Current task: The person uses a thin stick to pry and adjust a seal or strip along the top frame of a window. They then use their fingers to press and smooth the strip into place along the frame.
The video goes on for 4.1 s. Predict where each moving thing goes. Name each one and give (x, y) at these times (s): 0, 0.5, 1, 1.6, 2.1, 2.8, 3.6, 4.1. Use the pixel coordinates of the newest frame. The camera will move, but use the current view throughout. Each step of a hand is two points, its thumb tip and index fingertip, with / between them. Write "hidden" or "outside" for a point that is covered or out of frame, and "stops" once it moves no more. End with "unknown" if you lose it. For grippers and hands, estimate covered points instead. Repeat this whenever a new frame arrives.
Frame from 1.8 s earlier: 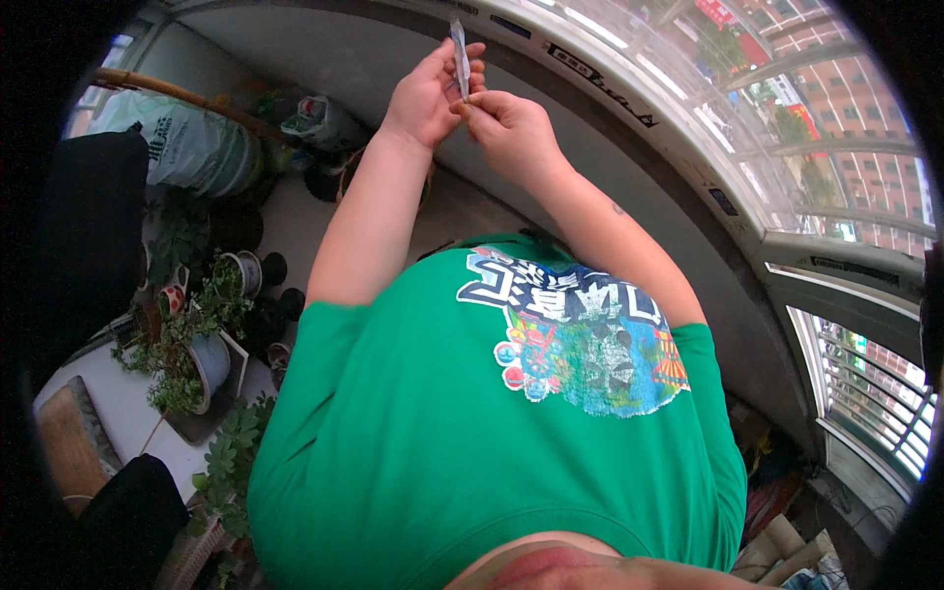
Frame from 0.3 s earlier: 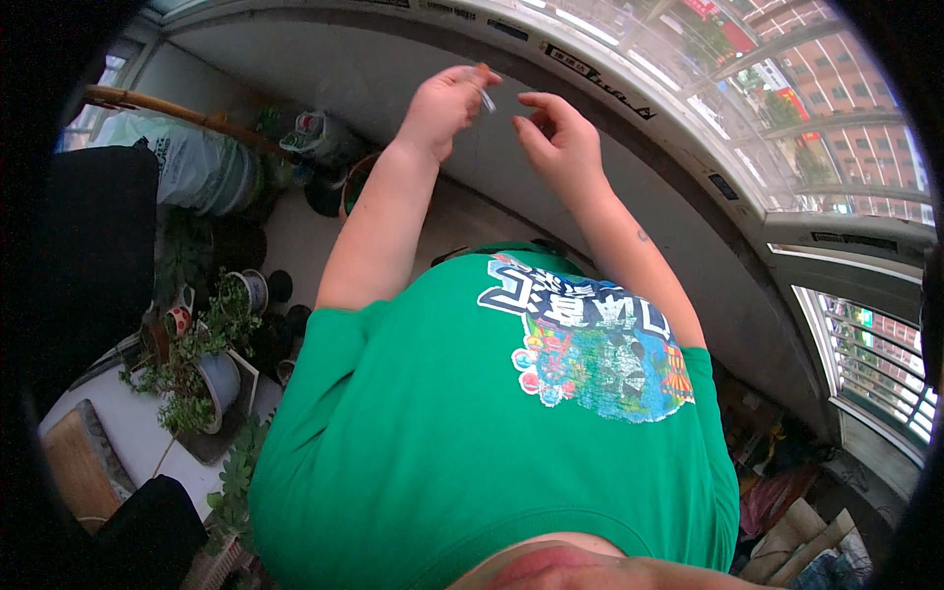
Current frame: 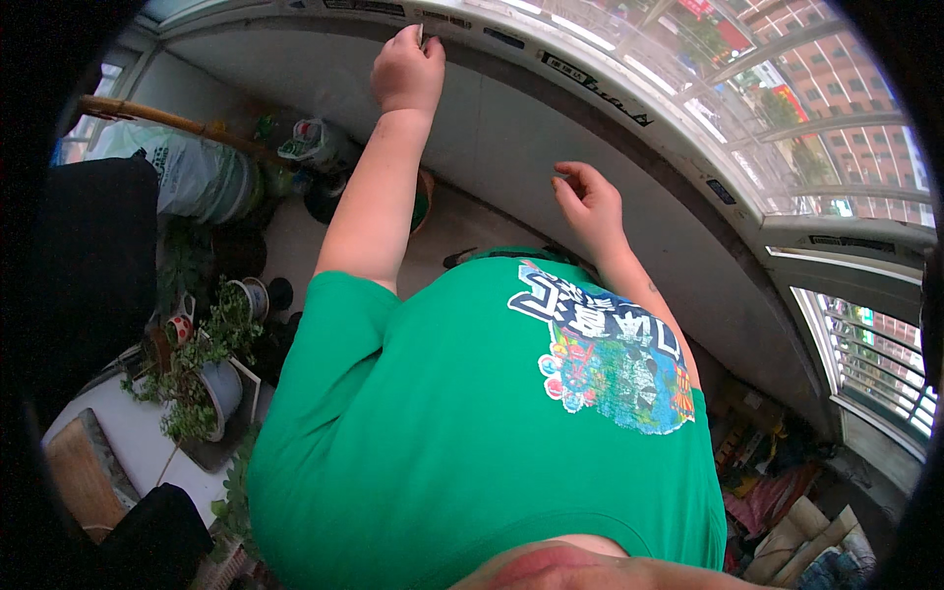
crumpled white film strip: (420, 35) (426, 39) (413, 41) (415, 20) (390, 38) (422, 64) (486, 64) (455, 56)
left hand: (438, 39)/(421, 30) (429, 38)/(415, 31) (415, 39)/(402, 32) (440, 1)/(444, 23) (423, 20)/(412, 32) (447, 43)/(440, 54) (511, 38)/(509, 56) (493, 44)/(486, 54)
right hand: (556, 183)/(558, 170) (558, 199)/(559, 188) (557, 205)/(557, 194) (510, 151)/(503, 141) (495, 169)/(489, 158) (482, 59)/(474, 65) (531, 63)/(530, 70) (520, 79)/(515, 81)

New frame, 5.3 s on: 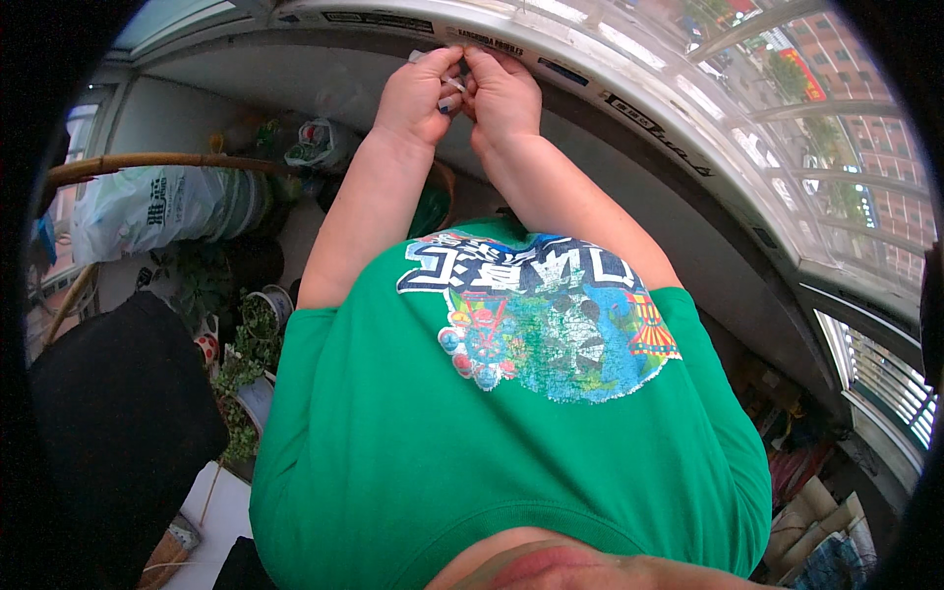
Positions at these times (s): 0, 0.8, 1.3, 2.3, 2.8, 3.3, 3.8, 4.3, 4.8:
crumpled white film strip: (428, 63) (432, 57) (429, 58) (416, 53) (401, 59) (390, 58) (402, 59) (415, 68) (423, 75)
short printed label strip: (485, 40) (485, 40) (485, 40) (445, 29) (427, 34) (412, 39) (423, 41) (436, 43) (438, 44)
left hand: (454, 47)/(451, 54) (449, 34)/(463, 37) (444, 39)/(452, 47) (435, 36)/(441, 48) (419, 41)/(429, 44) (406, 46)/(410, 49) (406, 51)/(423, 45) (414, 44)/(434, 42) (420, 41)/(448, 38)
right hand: (470, 45)/(468, 52) (469, 45)/(458, 54) (460, 49)/(453, 54) (494, 30)/(491, 18) (472, 26)/(478, 23) (456, 32)/(455, 24) (465, 14)/(466, 12) (480, 31)/(474, 24) (552, 64)/(535, 48)

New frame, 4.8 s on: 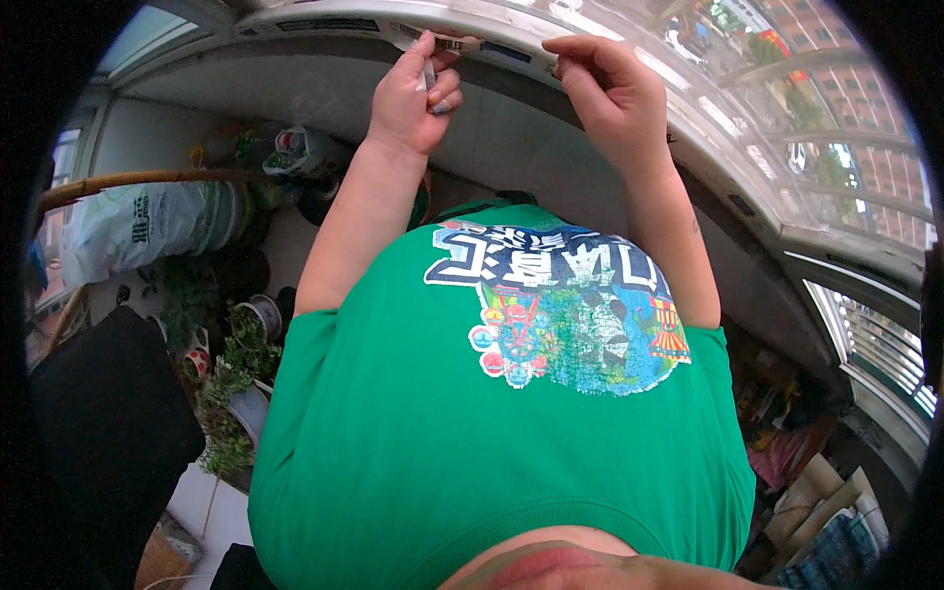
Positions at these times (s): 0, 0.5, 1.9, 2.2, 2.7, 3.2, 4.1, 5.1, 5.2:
crumpled white film strip: (425, 72) (422, 66) (505, 154) (520, 183) (505, 128) (578, 156) (831, 324) (836, 276) (843, 274)
short printed label strip: (445, 43) (463, 47) (511, 106) (542, 129) (644, 200) (587, 146) (830, 337) (830, 295) (840, 292)
white-framed sliding window: (737, 88) (737, 88) (737, 88) (737, 88) (737, 88) (737, 88) (737, 88) outside outside
left hand: (420, 37)/(450, 33) (453, 52)/(457, 63) (509, 150)/(509, 139) (529, 175)/(527, 164) (535, 139)/(541, 139) (599, 160)/(624, 130) (581, 174)/(618, 166) (569, 154)/(600, 139) (575, 153)/(608, 139)
right hand: (564, 64)/(547, 48) (588, 92)/(574, 75) (523, 127)/(507, 100) (544, 142)/(537, 126) (642, 187)/(644, 173) (584, 174)/(594, 140) (833, 302)/(829, 302) (841, 284)/(848, 284) (842, 273)/(849, 276)

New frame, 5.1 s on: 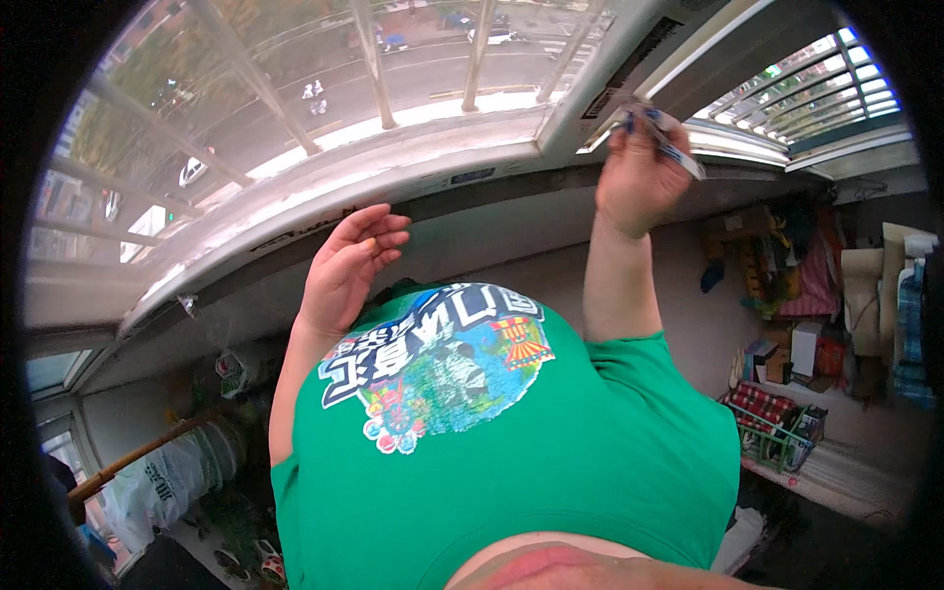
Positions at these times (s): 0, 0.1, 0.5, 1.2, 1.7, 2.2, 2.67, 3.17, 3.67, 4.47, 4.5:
crumpled white film strip: (656, 130) (663, 121) (564, 79) hidden hidden hidden hidden hidden hidden hidden hidden
short printed label strip: (670, 147) (677, 137) (592, 96) hidden hidden hidden hidden hidden hidden hidden hidden
long printed film strip: (159, 314) (159, 314) (159, 314) (159, 314) (159, 314) (129, 342) (136, 334) (137, 347) (129, 359) (124, 385) (124, 385)
white-framed sliding window: (251, 118) (240, 123) (184, 141) (258, 130) stops
left hand: (366, 243)/(385, 206) (369, 239)/(389, 202) (344, 234)/(361, 200) (316, 252)/(328, 221) (280, 266)/(285, 248) (170, 285)/(156, 300) (169, 292)/(169, 297) (163, 323)/(169, 329) (157, 349)/(164, 355) (154, 397)/(159, 401) (154, 399)/(159, 403)
right hand: (667, 131)/(674, 125) (661, 122)/(669, 117) (569, 76)/(567, 70) (570, 40)/(568, 45) (635, 91)/(647, 80) (250, 241)/(228, 241) (216, 262)/(194, 267) (223, 266)/(206, 263) (223, 266)/(205, 261) stops

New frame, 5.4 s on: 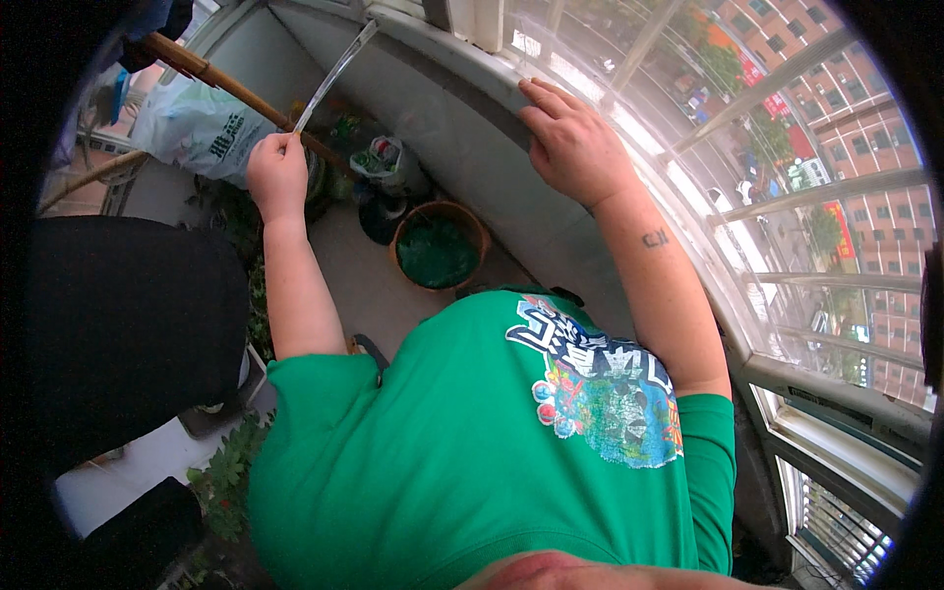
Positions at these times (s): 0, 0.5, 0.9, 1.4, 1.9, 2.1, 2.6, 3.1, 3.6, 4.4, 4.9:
long printed film strip: (332, 75) (287, 137) (454, 149) (669, 326) (746, 343) (766, 348) (800, 356) hidden hidden hidden hidden
left hand: (294, 133)/(291, 142) (269, 177)/(267, 184) (456, 202)/(456, 195) (564, 249)/(582, 237) (556, 256)/(565, 247) (547, 256)/(555, 248) (530, 252)/(538, 244) (523, 253)/(529, 244) (533, 244)/(541, 237) (540, 147)/(525, 112) (499, 111)/(466, 71)
right hand: (543, 135)/(531, 113) (548, 140)/(539, 116) (518, 206)/(500, 167) (704, 351)/(707, 343) (852, 356)/(855, 357) (825, 333)/(827, 335) (796, 355)/(798, 347) (791, 349)/(790, 352) (793, 404)/(793, 379) (766, 363)/(780, 344) (752, 383)/(780, 393)

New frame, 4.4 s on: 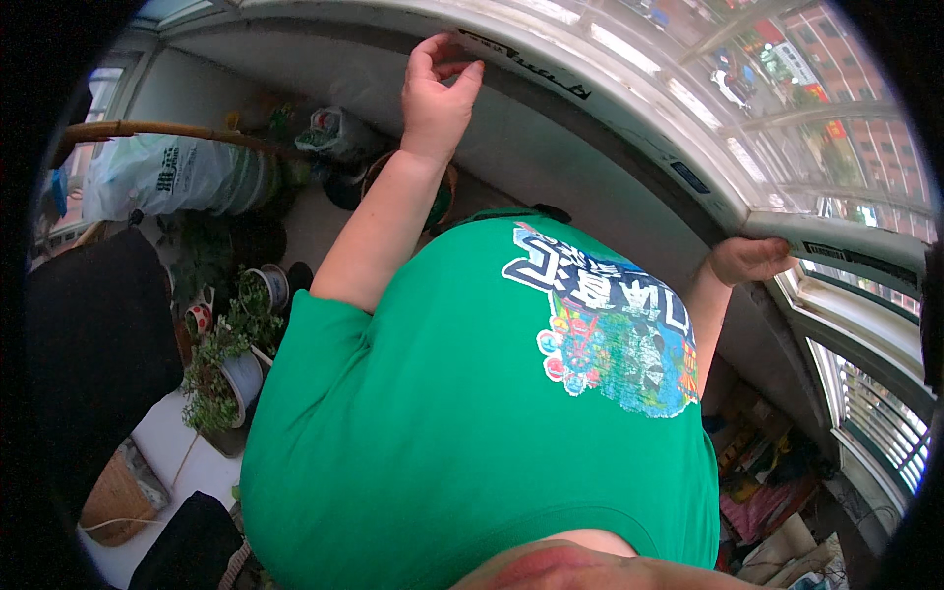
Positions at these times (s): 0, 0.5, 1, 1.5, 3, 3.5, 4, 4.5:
left hand: (481, 65)/(454, 37) (426, 44)/(381, 19) (463, 55)/(410, 12) (498, 77)/(477, 40) (523, 53)/(503, 58) (527, 58)/(504, 59) (521, 51)/(503, 53) (588, 101)/(566, 90)
right hand: (784, 242)/(794, 221) (775, 265)/(807, 272) (692, 184)/(718, 168) (680, 172)/(693, 156) (670, 173)/(681, 157) (671, 173)/(681, 156) (670, 174)/(683, 156) (663, 172)/(674, 155)

